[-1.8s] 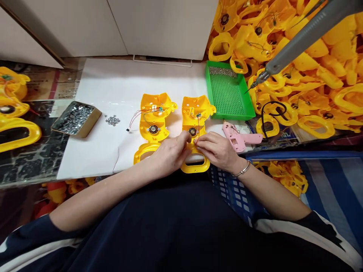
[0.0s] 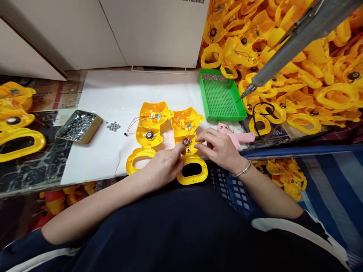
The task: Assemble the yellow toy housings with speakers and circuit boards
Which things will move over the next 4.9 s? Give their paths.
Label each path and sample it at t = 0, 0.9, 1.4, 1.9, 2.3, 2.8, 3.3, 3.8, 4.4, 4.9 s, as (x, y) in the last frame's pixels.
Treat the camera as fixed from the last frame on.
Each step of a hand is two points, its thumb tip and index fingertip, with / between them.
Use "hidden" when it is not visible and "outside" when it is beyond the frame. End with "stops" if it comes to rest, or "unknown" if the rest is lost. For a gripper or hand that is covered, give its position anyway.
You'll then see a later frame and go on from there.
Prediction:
left hand: (182, 159)/(183, 157) (190, 123)/(189, 122) (190, 120)/(189, 123) (163, 107)/(166, 102) (128, 131)/(129, 129) (139, 130)/(142, 133) (135, 134)/(136, 135) (138, 151)/(140, 136) (141, 146)/(145, 147) (140, 145)/(144, 144)
right hand: (195, 144)/(196, 143) (196, 118)/(194, 120) (206, 123)/(204, 123) (194, 119)/(192, 120) (182, 115)/(181, 117) (136, 131)/(135, 130) (144, 133)/(148, 137) (148, 140)/(152, 141) (142, 141)/(146, 144) (141, 140)/(145, 145)

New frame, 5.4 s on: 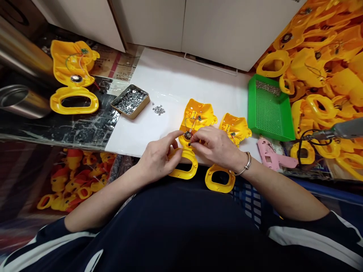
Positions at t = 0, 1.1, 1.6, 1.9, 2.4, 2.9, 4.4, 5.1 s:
yellow toy housing with speaker and loop handle: (226, 149) (226, 149) (226, 149) (226, 149) (226, 149) (220, 158) (225, 154) (232, 157)
yellow toy housing with speaker and loop handle: (189, 137) (190, 137) (192, 137) (187, 139) (186, 140) (186, 140) (186, 140) (195, 149)
pink hot glue gun: (273, 157) (273, 157) (273, 157) (273, 157) (261, 164) (273, 137) hidden (262, 115)
left hand: (178, 149)/(185, 134) (183, 149)/(187, 132) (184, 151)/(189, 130) (183, 152)/(186, 128) (230, 133)/(232, 116) (230, 132)/(227, 129) (229, 126)/(228, 119) (209, 119)/(209, 119)
right hand: (193, 141)/(192, 145) (190, 154)/(191, 154) (189, 142)/(191, 145) (210, 151)/(207, 150) (278, 174)/(267, 158) (272, 147)/(258, 137) unknown

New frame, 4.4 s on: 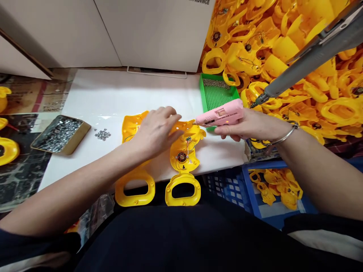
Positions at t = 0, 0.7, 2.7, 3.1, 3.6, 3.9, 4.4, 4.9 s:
yellow toy housing with speaker and loop handle: (183, 158) (189, 159) (189, 159) (190, 160) (191, 160) (190, 160) (185, 158) (184, 160)
yellow toy housing with speaker and loop handle: (136, 153) (153, 161) stops
pink hot glue gun: hidden (201, 109) (236, 124) (238, 128) (245, 127) (250, 126) (240, 152) (256, 151)
left hand: (179, 128)/(179, 120) (159, 125)/(162, 125) (186, 145)/(189, 134) (205, 172)/(207, 150) (206, 171)/(206, 151) (207, 172)/(206, 150) (200, 165)/(199, 144) (156, 138)/(158, 133)

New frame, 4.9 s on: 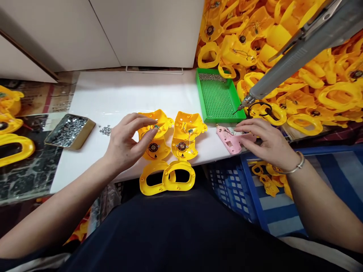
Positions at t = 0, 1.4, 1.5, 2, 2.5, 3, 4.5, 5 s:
yellow toy housing with speaker and loop handle: (183, 148) (184, 155) (185, 155) (183, 155) (182, 157) stops
left hand: (155, 128)/(157, 124) (188, 120)/(189, 123) (189, 120)/(189, 123) (188, 120)/(187, 123) stops
right hand: (240, 138)/(232, 130) (200, 117)/(204, 123) (199, 116)/(204, 122) (196, 116)/(202, 123) (195, 111)/(198, 116) (188, 121)/(191, 122) (195, 120)/(193, 122) (195, 121)/(193, 122)

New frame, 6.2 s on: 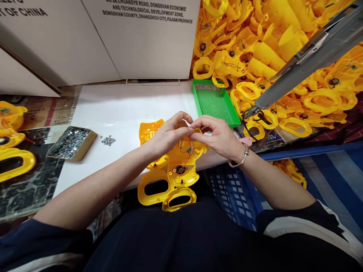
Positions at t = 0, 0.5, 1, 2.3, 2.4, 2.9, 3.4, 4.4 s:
yellow toy housing with speaker and loop handle: (181, 169) (181, 171) (193, 152) (183, 148) stops
left hand: (192, 130)/(191, 123) (193, 130)/(190, 127) (143, 114)/(143, 111) (141, 124)/(140, 114) (151, 125)/(153, 117) (157, 129)/(160, 126) (161, 128)/(160, 126) (162, 124)/(163, 126)
right hand: (188, 135)/(189, 133) (189, 134)/(191, 135) (202, 120)/(204, 121) (144, 146)/(145, 149) (147, 133)/(148, 136) (164, 121)/(166, 125) (161, 121)/(165, 125) (165, 127)/(168, 130)

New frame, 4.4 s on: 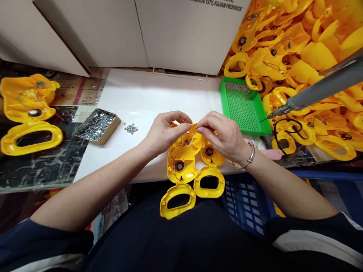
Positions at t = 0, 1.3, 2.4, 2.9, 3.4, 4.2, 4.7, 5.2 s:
left hand: (193, 124)/(192, 126) (188, 122)/(192, 128) (187, 122)/(191, 128) (187, 123)/(193, 129) (199, 123)/(199, 127) (198, 122)/(196, 119) (198, 127)/(200, 126) (195, 125)/(194, 124)
right hand: (197, 128)/(197, 131) (191, 123)/(195, 127) (186, 125)/(192, 127) (193, 119)/(203, 121) (198, 120)/(200, 126) (190, 128)/(193, 126) (190, 130)/(192, 127) (224, 131)/(224, 132)

